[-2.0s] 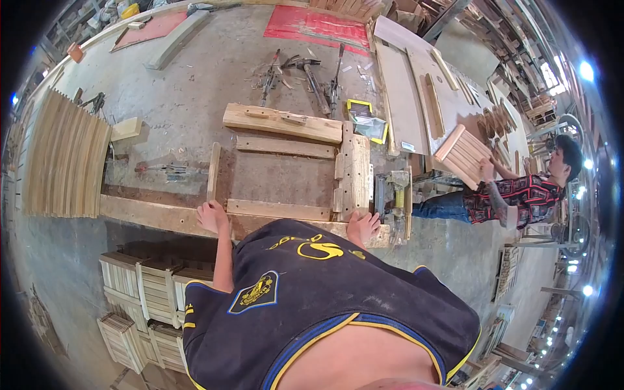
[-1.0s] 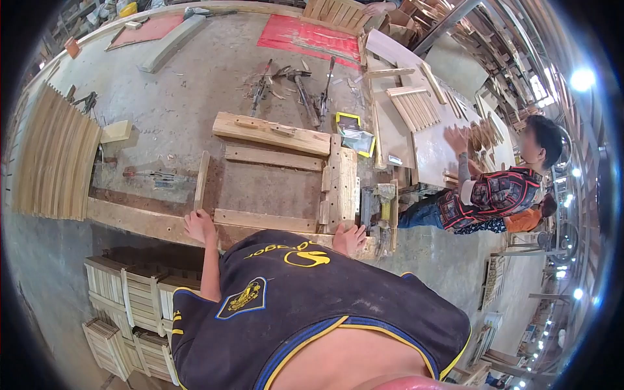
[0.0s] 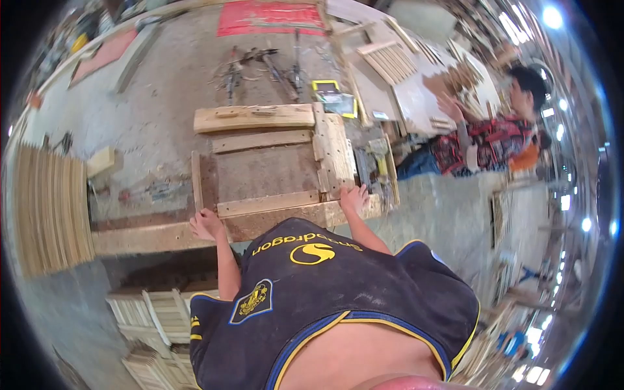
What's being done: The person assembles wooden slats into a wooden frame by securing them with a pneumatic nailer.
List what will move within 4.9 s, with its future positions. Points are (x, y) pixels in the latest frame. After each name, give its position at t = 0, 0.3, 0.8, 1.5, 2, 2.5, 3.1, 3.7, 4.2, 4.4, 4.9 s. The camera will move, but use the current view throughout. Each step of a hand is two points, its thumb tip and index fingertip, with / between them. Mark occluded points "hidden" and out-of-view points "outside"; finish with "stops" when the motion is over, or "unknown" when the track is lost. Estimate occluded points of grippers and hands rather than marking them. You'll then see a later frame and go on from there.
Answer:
slatted wooden panel: outside outside outside outside outside (152, 87) (198, 153) (259, 169) (251, 168) (252, 166) (261, 166)
left hand: (202, 211)/(201, 214) (202, 211)/(202, 216) (204, 218)/(204, 218) (194, 149)/(197, 151) (188, 105)/(174, 98) (170, 116)/(163, 100) (156, 170)/(163, 172) (221, 179)/(214, 181) (208, 189)/(203, 187) (209, 188)/(202, 188) (109, 201)/(125, 190)
right hand: (344, 188)/(357, 187) (344, 190)/(357, 187) (340, 187)/(354, 185) (346, 181)/(358, 186) (315, 198)/(325, 196) (200, 107)/(203, 115) (233, 187)/(231, 187) (268, 196)/(274, 195) stops

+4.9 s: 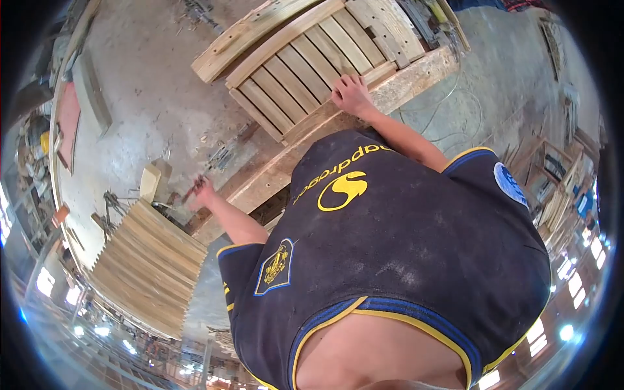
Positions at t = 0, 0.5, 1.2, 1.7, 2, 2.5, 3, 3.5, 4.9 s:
pneumatic nail gun: (429, 15) (429, 15) (429, 15) (429, 15) (424, 8) (424, 5) (365, 5) (359, 10) (270, 93)
thick wooden clamping beam: (244, 34) (244, 34) (244, 34) (270, 17) (269, 30) stops
left hand: (186, 207)/(190, 183) (237, 132)/(238, 136) outside (191, 11)/(203, 14) (202, 117)/(209, 120) (220, 132)/(223, 136) (215, 133)/(219, 136) (215, 134)/(219, 136) (218, 128)/(221, 129)
right hand: (336, 92)/(338, 87) (335, 91)/(338, 83) outside outside (430, 5)/(437, 2) (432, 13)/(435, 10) (359, 3)/(365, 8) (356, 8)/(360, 12) (281, 89)/(287, 83)

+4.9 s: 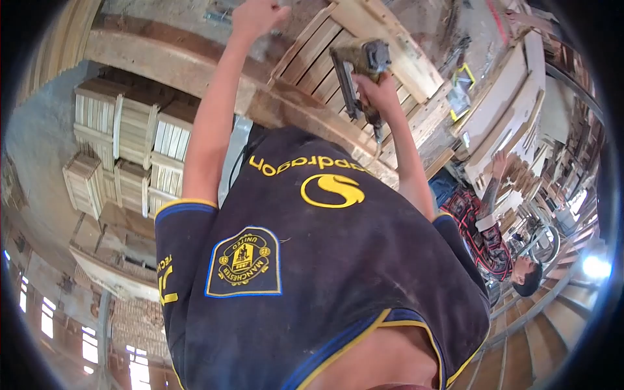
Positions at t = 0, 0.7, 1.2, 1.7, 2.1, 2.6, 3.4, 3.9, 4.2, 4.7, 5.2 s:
pneumatic nail gun: (361, 70) (293, 113) (328, 132) (327, 133) (324, 132) (364, 159) (384, 169) (436, 180) (428, 166) stops
left hand: (285, 4)/(278, 6) (281, 3)/(273, 9) (281, 1)/(272, 7) outside/(265, 7) outside/(263, 6) outside/(268, 5) outside (267, 4)/(259, 5) (284, 20)/(266, 20) (282, 7)/(270, 11) (278, 6)/(267, 12)
right hand: (355, 74)/(358, 77) (298, 133)/(309, 116) (332, 149)/(338, 129) (331, 152)/(337, 132) (330, 150)/(339, 136) (362, 174)/(370, 159) (377, 182)/(386, 165) (431, 177)/(428, 178) (429, 160)/(431, 161) (444, 3)/(445, 5) outside

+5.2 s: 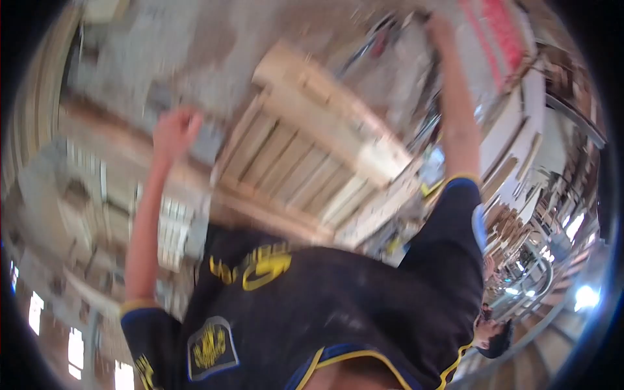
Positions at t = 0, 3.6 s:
black pliers: (419, 19) (256, 197)
left hand: (201, 116)/(196, 119) (188, 115)/(193, 114)
right hand: (429, 25)/(432, 17) (273, 208)/(284, 200)

